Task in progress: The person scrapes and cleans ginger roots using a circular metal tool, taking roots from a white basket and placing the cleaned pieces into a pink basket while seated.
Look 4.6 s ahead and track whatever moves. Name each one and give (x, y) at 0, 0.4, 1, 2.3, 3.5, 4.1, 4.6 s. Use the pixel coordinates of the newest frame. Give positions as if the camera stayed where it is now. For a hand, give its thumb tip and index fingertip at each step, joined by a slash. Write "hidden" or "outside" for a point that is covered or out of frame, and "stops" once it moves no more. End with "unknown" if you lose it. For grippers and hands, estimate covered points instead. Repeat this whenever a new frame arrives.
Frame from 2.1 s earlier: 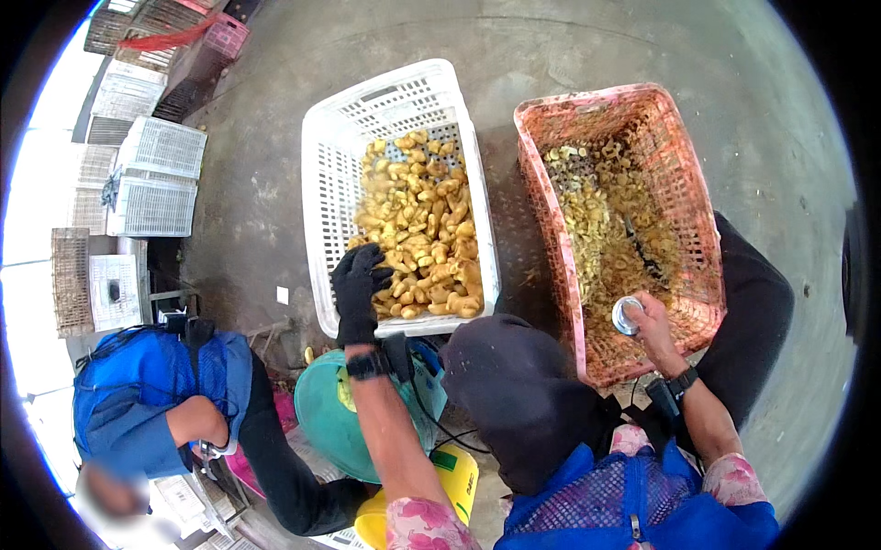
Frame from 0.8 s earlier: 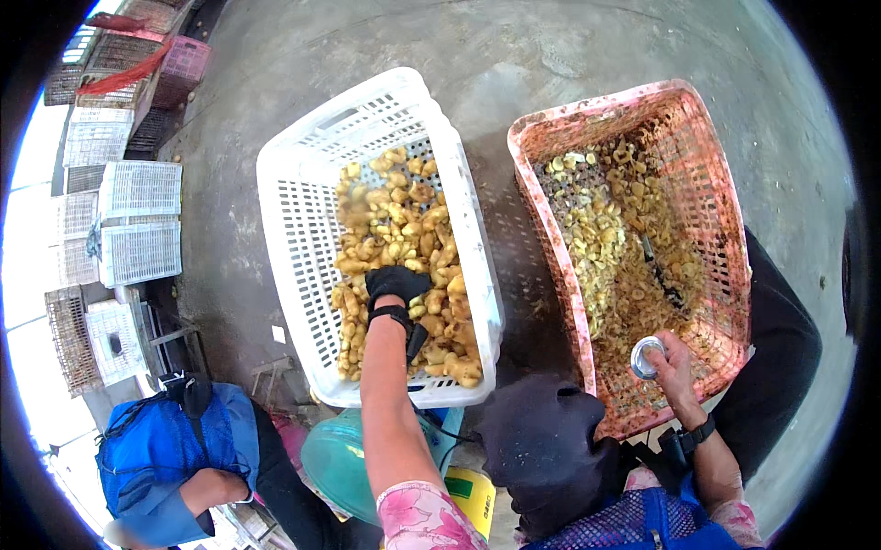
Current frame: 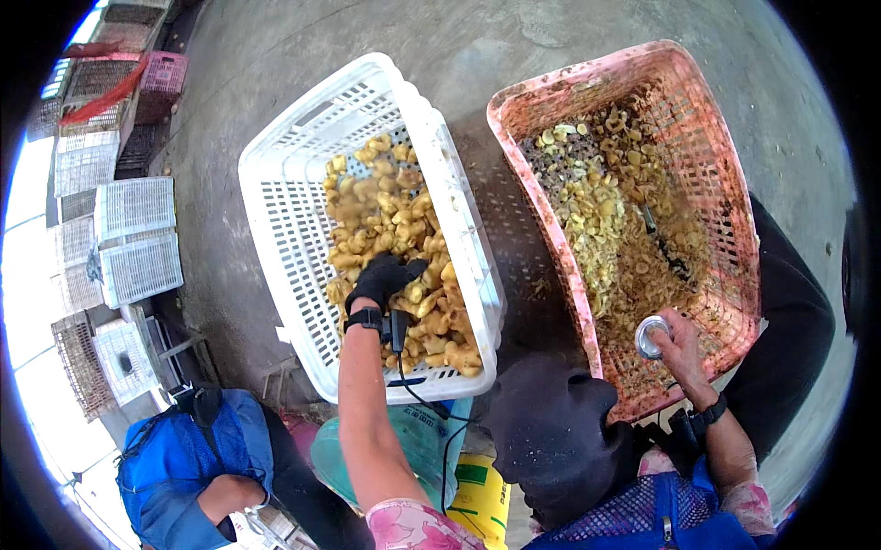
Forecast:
circular metal scraper: (652, 337) (649, 341) (645, 326) (682, 329) (665, 308) (700, 303) (654, 319)
knobby yellow ginger root: hidden (405, 258) (343, 291) (636, 382) (633, 362) (649, 371) (640, 359)
left hand: (431, 263)/(410, 259) (419, 250)/(422, 249) (363, 299)/(372, 256) (644, 419)/(644, 390) (637, 403)/(639, 380) (656, 408)/(661, 373) (649, 399)/(651, 375)
right hand: (659, 331)/(659, 327) (656, 333)/(657, 329) (650, 315)/(648, 311) (691, 324)/(691, 309) (676, 303)/(677, 293) (705, 295)/(704, 285) (668, 312)/(667, 298)

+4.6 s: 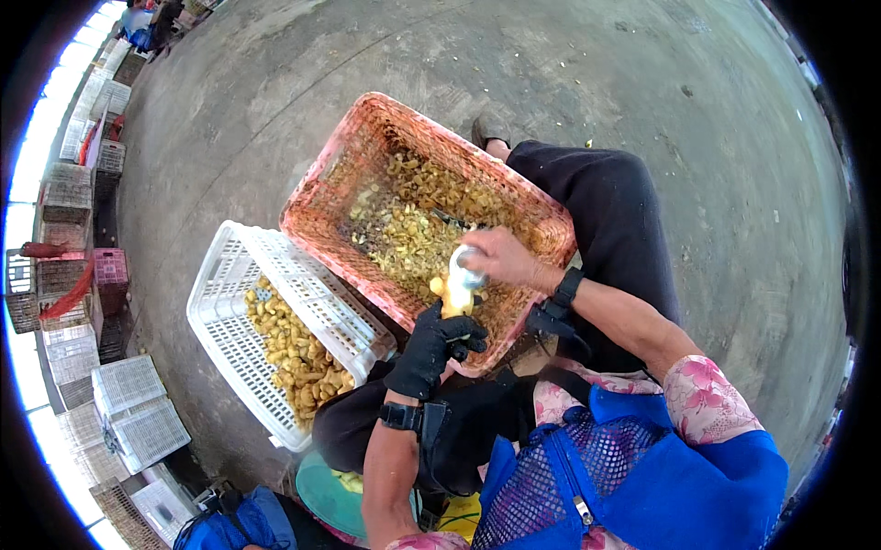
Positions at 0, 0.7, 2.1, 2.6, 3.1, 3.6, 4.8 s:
circular metal scraper: (468, 267) (472, 231) (467, 274) (498, 226) (484, 248) (487, 245) (490, 236)
knobby yellow ginger root: (453, 300) (488, 285) (449, 289) (459, 282) (452, 281) (466, 290) (453, 284)
left hand: (482, 323)/(486, 306) (504, 310)/(501, 293) (471, 313)/(484, 304) (469, 312)/(488, 307) (474, 309)/(488, 300) (483, 320)/(489, 310) (471, 315)/(478, 307)
right hand: (471, 255)/(473, 246) (478, 217)/(473, 225) (477, 249)/(479, 244) (492, 225)/(498, 219) (482, 242)/(487, 237) (482, 236)/(483, 229) (483, 231)/(488, 225)

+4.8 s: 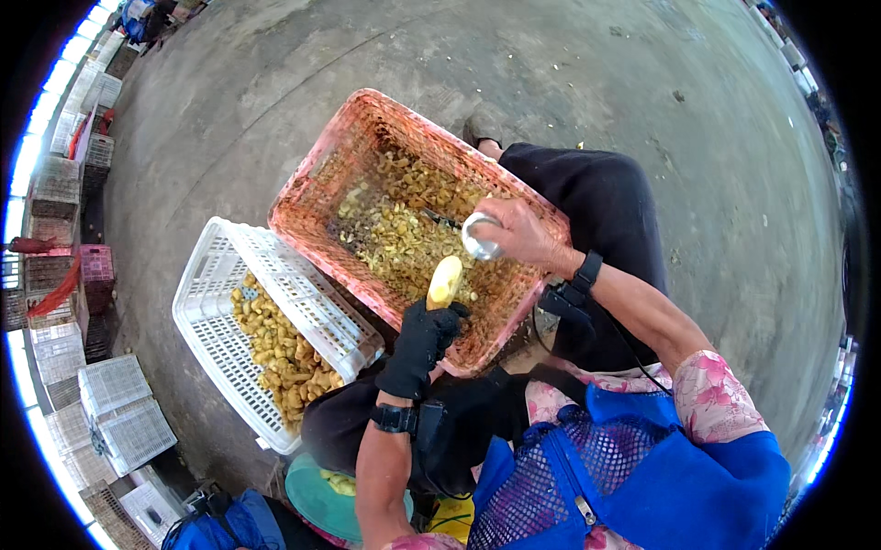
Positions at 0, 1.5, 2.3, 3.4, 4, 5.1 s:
circular metal scraper: (482, 236) (465, 250) (446, 231) (477, 266) (476, 249) (458, 232)
left hand: (463, 315)/(469, 307) (444, 306)/(468, 303) (459, 302)/(488, 297) (480, 301)/(476, 287) (463, 305)/(464, 295) (458, 297)/(468, 295)
right hand: (476, 231)/(480, 226) (468, 236)/(470, 231) (449, 214)/(442, 226) (476, 255)/(484, 250) (480, 235)/(486, 230) (464, 213)/(455, 225)

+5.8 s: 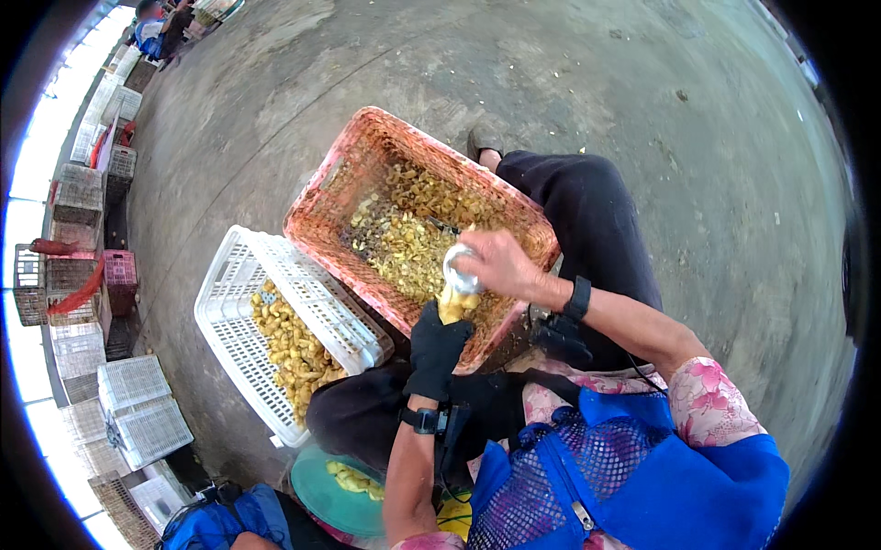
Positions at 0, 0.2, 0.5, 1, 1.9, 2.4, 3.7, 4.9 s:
circular metal scraper: (464, 268) (472, 286) (504, 229) (475, 280) (467, 251) (463, 254) (466, 247) (452, 255)
knobby yellow ginger root: (454, 305) (453, 298) (455, 297) (459, 308) (443, 297) (453, 305) (432, 304) (437, 307)
left hand: (475, 318)/(457, 309) (474, 316)/(460, 306) (467, 318)/(458, 314) (476, 326)/(472, 311) (462, 324)/(469, 317) stops
right hand: (462, 256)/(471, 254) (470, 283)/(479, 275) (493, 227)/(503, 224) (470, 281)/(469, 269) (465, 240)/(470, 234) (459, 242)/(469, 237) (462, 241)/(464, 234) (446, 248)/(450, 244)

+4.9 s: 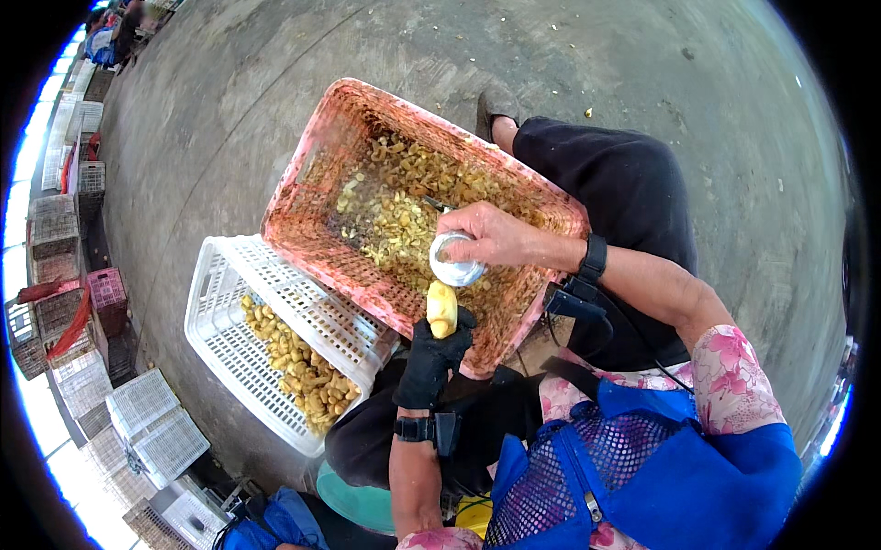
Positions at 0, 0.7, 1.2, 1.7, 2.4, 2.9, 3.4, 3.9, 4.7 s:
circular metal scraper: (456, 257) (454, 264) (458, 253) (452, 265) (461, 240) (455, 280) (467, 243) (460, 269) (461, 251)
knobby yellow ginger root: (442, 309) (455, 307) (440, 307) (443, 306) (444, 291) (453, 298) (452, 284) (452, 290) (459, 283)
left hand: (476, 328)/(472, 316) (479, 335)/(478, 325) (476, 327)/(475, 316) (473, 329)/(475, 316) (474, 319)/(481, 306) (481, 312)/(478, 303) (478, 307)/(473, 304) (476, 311)/(453, 301) (467, 305)/(482, 293)
right hand: (450, 251)/(452, 242) (468, 265)/(469, 252) (451, 244)/(454, 238) (448, 254)/(453, 244) (459, 229)/(463, 221) (455, 267)/(457, 258) (464, 230)/(471, 223) (458, 249)/(466, 245) (458, 242)/(460, 231)

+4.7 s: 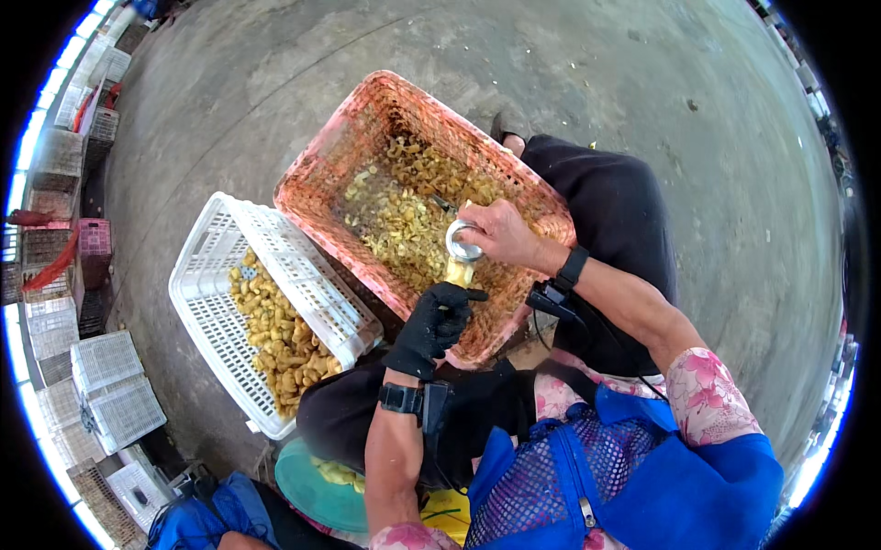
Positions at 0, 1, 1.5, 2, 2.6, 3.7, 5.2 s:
circular metal scraper: (465, 241) (490, 282) (456, 250) (455, 257) (453, 266) (436, 286) (443, 296)
knobby yellow ginger root: (458, 272) (422, 252) (438, 260) (444, 266) (423, 261) (419, 277) (406, 285)
left hand: (464, 293)/(478, 287) (447, 282)/(456, 290) (456, 289)/(466, 295) (459, 296)/(463, 283) (448, 269)/(447, 268) (406, 260)/(422, 244) (381, 261)/(404, 242)
right hand: (465, 231)/(468, 221) (483, 261)/(492, 266) (455, 237)/(463, 245) (491, 260)/(500, 249) (451, 253)/(455, 257) (436, 270)/(442, 280) (438, 282)/(447, 292)

